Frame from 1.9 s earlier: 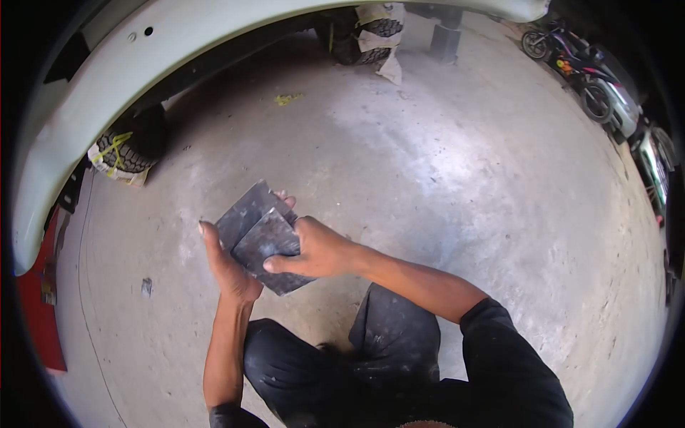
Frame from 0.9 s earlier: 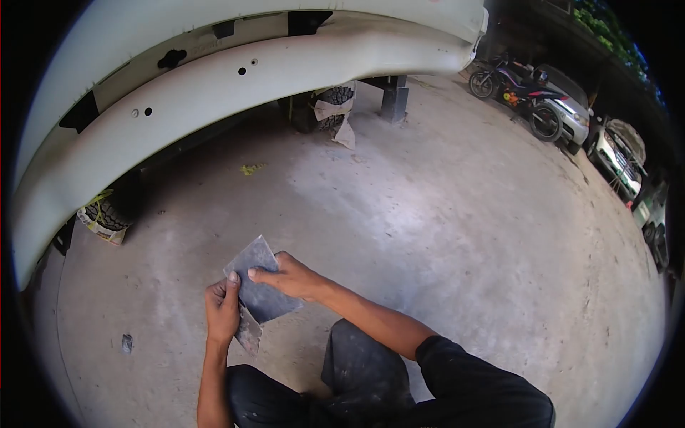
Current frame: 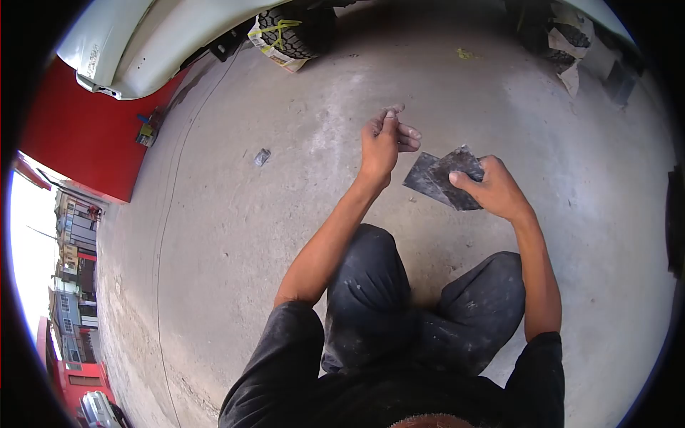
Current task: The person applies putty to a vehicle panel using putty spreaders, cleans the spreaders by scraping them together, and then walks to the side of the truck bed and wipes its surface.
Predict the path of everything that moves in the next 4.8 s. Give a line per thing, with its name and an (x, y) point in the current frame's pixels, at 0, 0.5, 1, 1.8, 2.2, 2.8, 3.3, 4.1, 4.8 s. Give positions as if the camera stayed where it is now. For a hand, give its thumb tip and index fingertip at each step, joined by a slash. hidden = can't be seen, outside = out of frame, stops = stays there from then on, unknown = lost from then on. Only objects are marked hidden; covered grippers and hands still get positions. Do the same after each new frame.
dark metal putty spreader: (432, 179) (431, 226) (428, 228) (422, 223) (480, 214) (569, 198) hidden hidden hidden
stained metal putty spreader: (457, 178) (438, 216) (435, 221) (425, 219) (483, 212) (572, 199) hidden hidden hidden
left hand: (398, 116)/(405, 115) (437, 133)/(397, 105) (470, 168)/(475, 147) (503, 269)/(524, 246) (500, 227)/(500, 195) (445, 255)/(442, 213) outside/(240, 404) unknown
right hand: (452, 180)/(465, 186) (438, 221)/(448, 212) (429, 212)/(432, 202) (435, 225)/(446, 220) (440, 226)/(439, 225) (570, 214)/(570, 218) unknown

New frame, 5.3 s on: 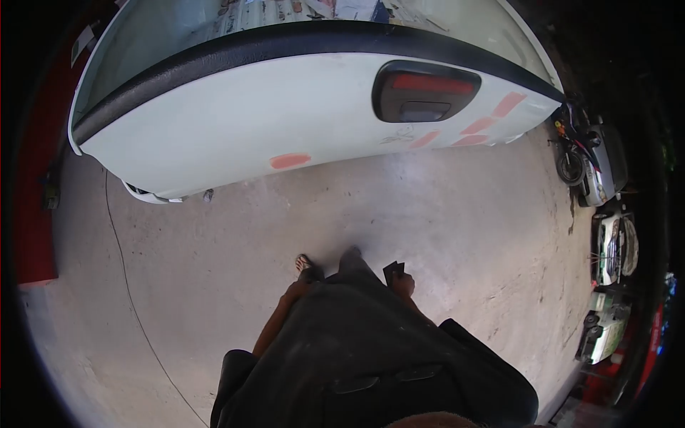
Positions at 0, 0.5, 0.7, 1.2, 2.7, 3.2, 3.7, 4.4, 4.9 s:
dark metal putty spreader: (391, 274) (358, 244) (344, 224) (317, 207) hidden hidden hidden (82, 166) (48, 184)
stained metal putty spreader: (398, 272) (364, 238) (350, 219) (320, 200) hidden hidden hidden (80, 168) (46, 187)
left hand: (316, 286)/(312, 282) (286, 290)/(281, 292) (270, 282)/(266, 283) (236, 277)/(234, 284) (118, 249)/(126, 253) (100, 234)/(105, 238) (83, 230)/(91, 233) (55, 207)/(60, 204) (45, 185)/(48, 186)
right hand: (393, 271)/(397, 278) (359, 238)/(367, 243) (346, 218)/(355, 223) (314, 201)/(324, 203) (148, 188)/(159, 193) (122, 187)/(132, 192) (110, 189)/(118, 194) (79, 164)/(86, 162) (46, 179)/(50, 182)

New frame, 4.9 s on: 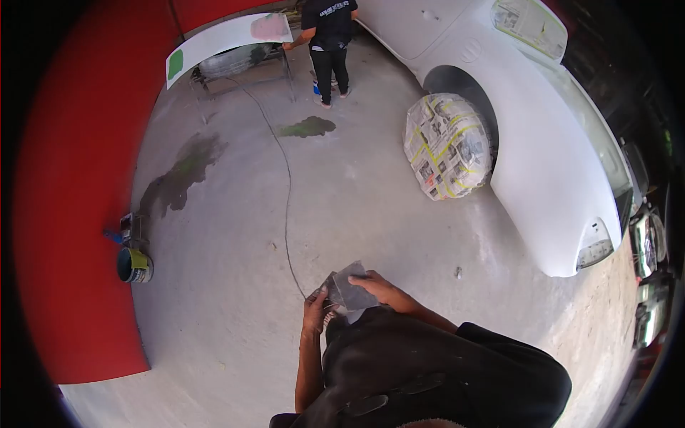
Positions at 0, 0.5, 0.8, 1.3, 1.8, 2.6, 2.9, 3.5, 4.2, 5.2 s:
dark metal putty spreader: (356, 287) (376, 293) (392, 289) (445, 284) (469, 290) (457, 295) (474, 302) (560, 293) (632, 194) (616, 166)
stained metal putty spreader: (333, 292) (352, 294) (370, 289) (427, 277) (461, 275) (455, 277) (472, 286) (559, 288) (631, 189) (608, 159)
left hand: (325, 289)/(331, 290) (341, 287)/(345, 293) (357, 291)/(357, 295) (385, 281)/(385, 282) (433, 305)/(422, 303) (505, 282)/(505, 293) (515, 292)/(514, 303) (568, 227)/(571, 222) (600, 149)/(602, 145) (589, 157)/(583, 154)
right hand: (350, 278)/(348, 282) (373, 283)/(368, 286) (390, 280)/(385, 284) (448, 274)/(439, 277) (476, 283)/(467, 283) (466, 291)/(458, 289) (482, 299)/(476, 295) (568, 288)/(564, 285) (636, 192)/(632, 187) (615, 163)/(614, 165)

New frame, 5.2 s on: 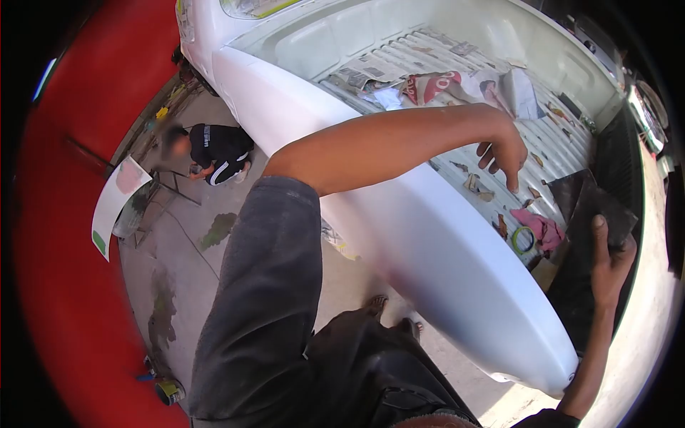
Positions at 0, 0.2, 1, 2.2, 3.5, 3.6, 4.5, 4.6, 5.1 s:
dark metal putty spreader: (601, 219) (599, 218) (586, 221) (572, 231) (591, 222) (589, 223) outside outside outside
stained metal putty spreader: (573, 196) (572, 195) (566, 208) (572, 213) (595, 200) (592, 200) outside outside outside
left hand: (511, 195)/(498, 177) (510, 204)/(497, 185) (519, 196)/(509, 174) (512, 192)/(505, 180) (516, 221)/(514, 202) (519, 223)/(517, 202) (542, 156)/(548, 139) (578, 236)/(578, 212) (533, 192)/(521, 175)
right hand: (600, 217)/(597, 211) (598, 216)/(593, 215) (584, 228)/(586, 227) (572, 248)/(577, 241) (593, 227)/(596, 236) (595, 228)/(597, 236) outside outside outside

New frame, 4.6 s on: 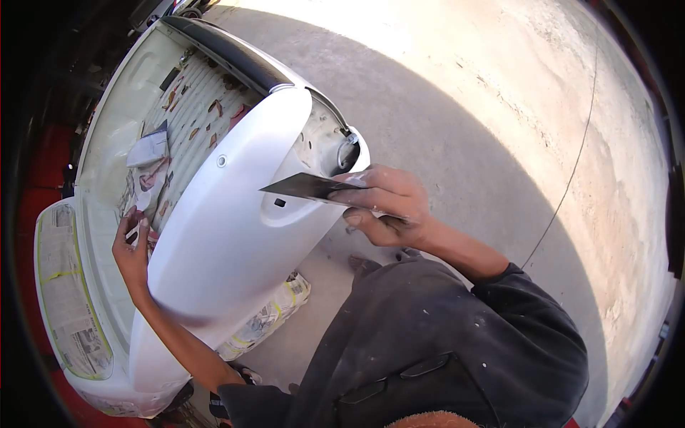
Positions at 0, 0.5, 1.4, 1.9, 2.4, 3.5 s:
dark metal putty spreader: (359, 205) (487, 248) (481, 158) (480, 130) (480, 100) (473, 105)
stained metal putty spreader: (310, 189) (478, 242) (473, 159) (473, 134) (476, 104) (470, 113)
left hand: (134, 219)/(130, 211) (144, 229)/(143, 232) (144, 257)/(147, 265) (158, 215)/(155, 225) (225, 101)/(214, 118) (217, 90)/(210, 115)
right hand: (347, 210)/(345, 198) (490, 237)/(486, 246) (478, 152)/(484, 162) (475, 124)/(482, 131) (475, 94)/(482, 100) (467, 102)/(473, 105)

